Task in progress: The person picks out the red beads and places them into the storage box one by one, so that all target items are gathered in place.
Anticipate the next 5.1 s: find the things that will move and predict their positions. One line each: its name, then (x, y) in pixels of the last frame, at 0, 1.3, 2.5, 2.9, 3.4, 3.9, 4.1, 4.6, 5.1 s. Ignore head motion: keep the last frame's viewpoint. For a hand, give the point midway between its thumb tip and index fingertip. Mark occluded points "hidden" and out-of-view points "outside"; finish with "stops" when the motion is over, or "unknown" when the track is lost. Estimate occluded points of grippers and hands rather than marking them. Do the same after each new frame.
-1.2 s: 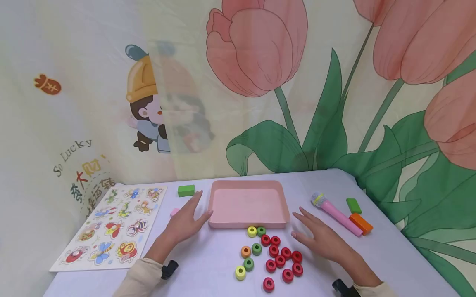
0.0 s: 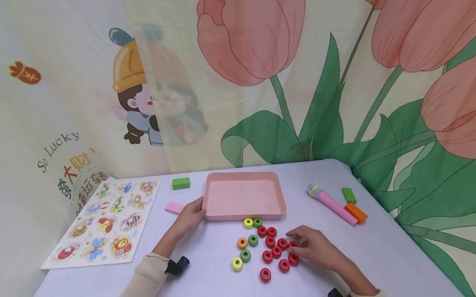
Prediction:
red bead: (293, 247) (287, 221) (261, 188) stops
right hand: (284, 245) (281, 220) (256, 186) (253, 186) (252, 187) (252, 186) (251, 183) (253, 176) (266, 185)

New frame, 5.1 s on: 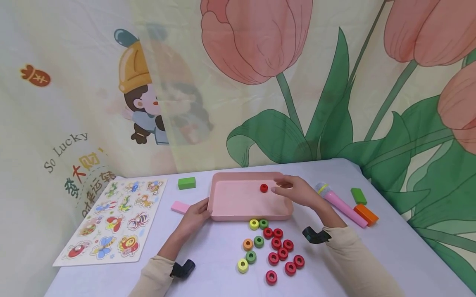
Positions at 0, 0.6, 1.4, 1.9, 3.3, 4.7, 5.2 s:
red bead: (299, 262) (299, 262) (300, 261) (294, 234) (254, 181) (244, 189) (245, 190)
right hand: (272, 185) (289, 231) (295, 261) (290, 234) (251, 180) (241, 190) (241, 183)

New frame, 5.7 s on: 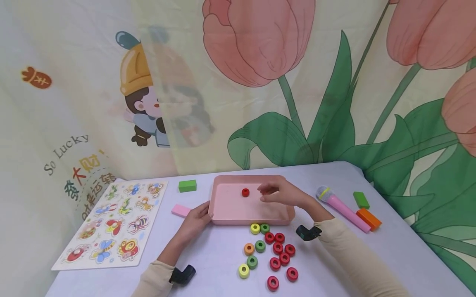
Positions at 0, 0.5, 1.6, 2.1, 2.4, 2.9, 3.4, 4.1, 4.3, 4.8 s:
red bead: (289, 250) (289, 250) (290, 249) (285, 224) (275, 206) (261, 190) (255, 194) stops
right hand: (258, 195) (279, 222) (284, 249) (282, 225) (272, 206) (258, 191) (253, 194) (252, 196) (252, 195) (263, 197)

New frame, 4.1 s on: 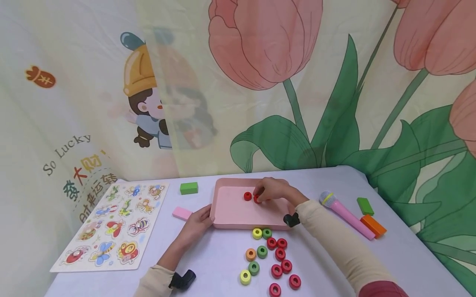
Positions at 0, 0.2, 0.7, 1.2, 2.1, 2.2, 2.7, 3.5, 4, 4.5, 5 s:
red bead: (282, 243) (282, 243) (282, 243) (282, 243) (281, 244) (281, 244) (282, 240) (276, 205) (273, 203) stops
right hand: (254, 200) (254, 199) (266, 201) (274, 227) (278, 247) (278, 247) (280, 243) (275, 206) (271, 204) stops

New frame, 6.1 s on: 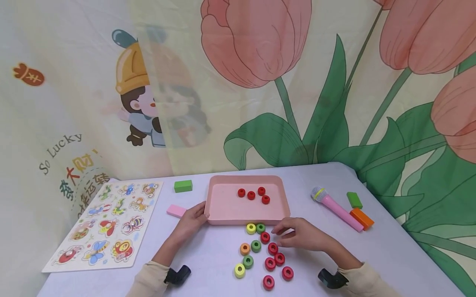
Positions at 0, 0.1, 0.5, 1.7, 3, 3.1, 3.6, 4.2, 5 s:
red bead: (273, 248) (273, 248) (273, 248) (265, 207) (258, 208) stops
right hand: (273, 239) (271, 245) (266, 249) (263, 207) (253, 209) (253, 209) (253, 210) (258, 216) (272, 257)

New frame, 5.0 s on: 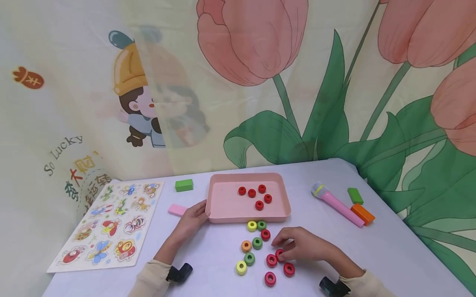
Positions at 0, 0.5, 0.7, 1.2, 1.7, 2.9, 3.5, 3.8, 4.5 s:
red bead: (280, 255) (281, 255) (280, 255) (268, 212) (242, 192) (238, 200) stops
right hand: (273, 254) (274, 258) (274, 257) (264, 215) (240, 196) (234, 203) (240, 198) (249, 204) (274, 257)

